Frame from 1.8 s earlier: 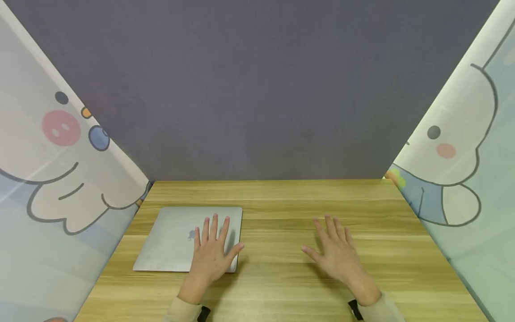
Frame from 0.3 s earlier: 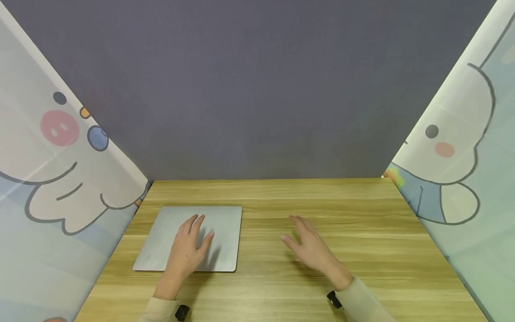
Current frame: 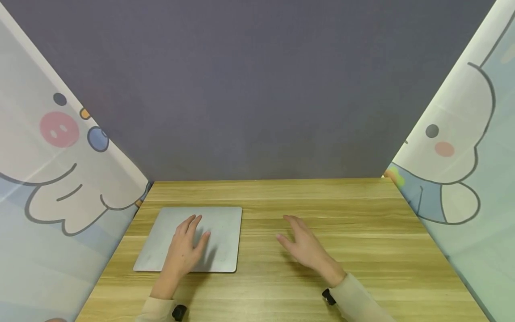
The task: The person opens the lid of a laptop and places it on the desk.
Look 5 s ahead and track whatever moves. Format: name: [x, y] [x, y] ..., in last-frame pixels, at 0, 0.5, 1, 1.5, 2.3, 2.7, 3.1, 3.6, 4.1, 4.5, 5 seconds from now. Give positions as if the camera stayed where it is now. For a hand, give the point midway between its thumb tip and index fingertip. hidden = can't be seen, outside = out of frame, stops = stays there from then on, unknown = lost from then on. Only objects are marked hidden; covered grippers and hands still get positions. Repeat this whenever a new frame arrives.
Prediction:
left hand: [199, 229] [190, 229] [177, 229] [166, 228] [152, 226] [148, 229] [146, 232] [149, 231] [151, 230] [152, 229] [146, 237]
right hand: [281, 229] [272, 227] [264, 225] [253, 224] [246, 224] [241, 225] [234, 226] [230, 229] [231, 230] [233, 230] [234, 237]

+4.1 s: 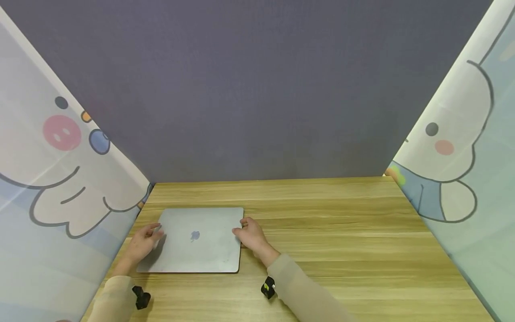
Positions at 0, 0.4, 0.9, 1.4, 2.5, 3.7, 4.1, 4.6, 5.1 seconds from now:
silver laptop: [195, 239] [194, 239] [194, 241] [200, 242] [222, 237] [250, 235] [259, 234] [268, 235] [271, 234]
left hand: [153, 231] [154, 230] [149, 238] [154, 242] [175, 235] [202, 231] [211, 231] [219, 230] [225, 229]
right hand: [234, 230] [235, 231] [236, 237] [243, 234] [265, 226] [294, 225] [303, 225] [312, 225] [316, 225]

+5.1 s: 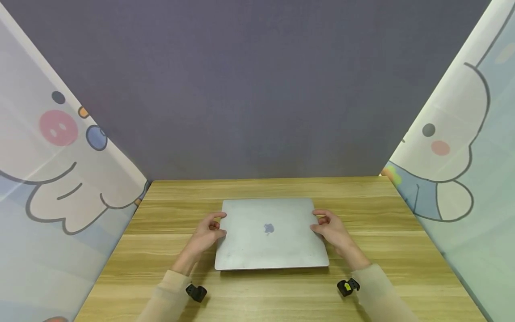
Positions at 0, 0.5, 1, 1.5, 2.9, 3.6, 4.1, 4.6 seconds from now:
left hand: [223, 227] [228, 229] [232, 228] [231, 231] [227, 238] [226, 242] [227, 247] [228, 259]
right hand: [314, 224] [318, 225] [318, 226] [317, 229] [316, 237] [315, 238] [303, 246] [290, 262]

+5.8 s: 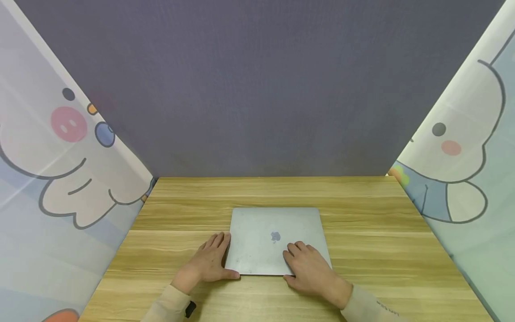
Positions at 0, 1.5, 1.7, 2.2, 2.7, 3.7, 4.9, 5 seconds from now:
right hand: [286, 272] [290, 275] [290, 275] [291, 274] [291, 269] [292, 262] [292, 251] [293, 250]

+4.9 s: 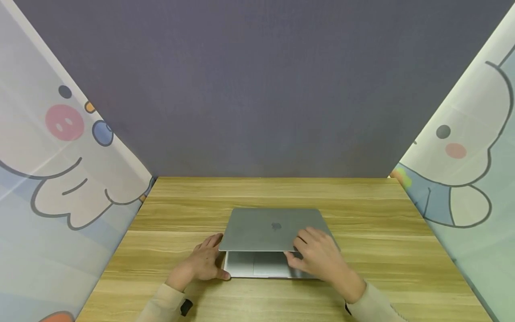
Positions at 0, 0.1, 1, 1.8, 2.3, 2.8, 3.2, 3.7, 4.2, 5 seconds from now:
silver laptop: [278, 240] [278, 240] [278, 240] [278, 240] [277, 240] [277, 237] [278, 236] [277, 234] [277, 231] [277, 227]
right hand: [293, 255] [294, 254] [296, 237] [296, 224] [295, 215] [294, 201] [293, 198] [293, 195] [293, 187] [292, 179]

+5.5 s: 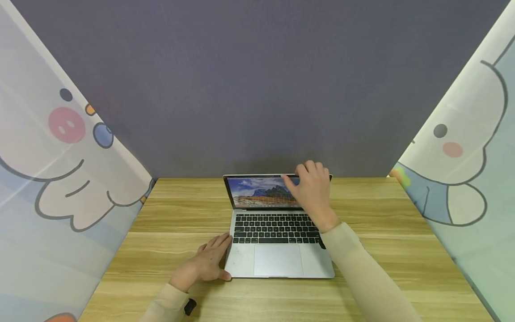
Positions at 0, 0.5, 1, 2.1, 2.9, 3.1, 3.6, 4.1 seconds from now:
right hand: [291, 177] [291, 176] [290, 170] [290, 165] stops

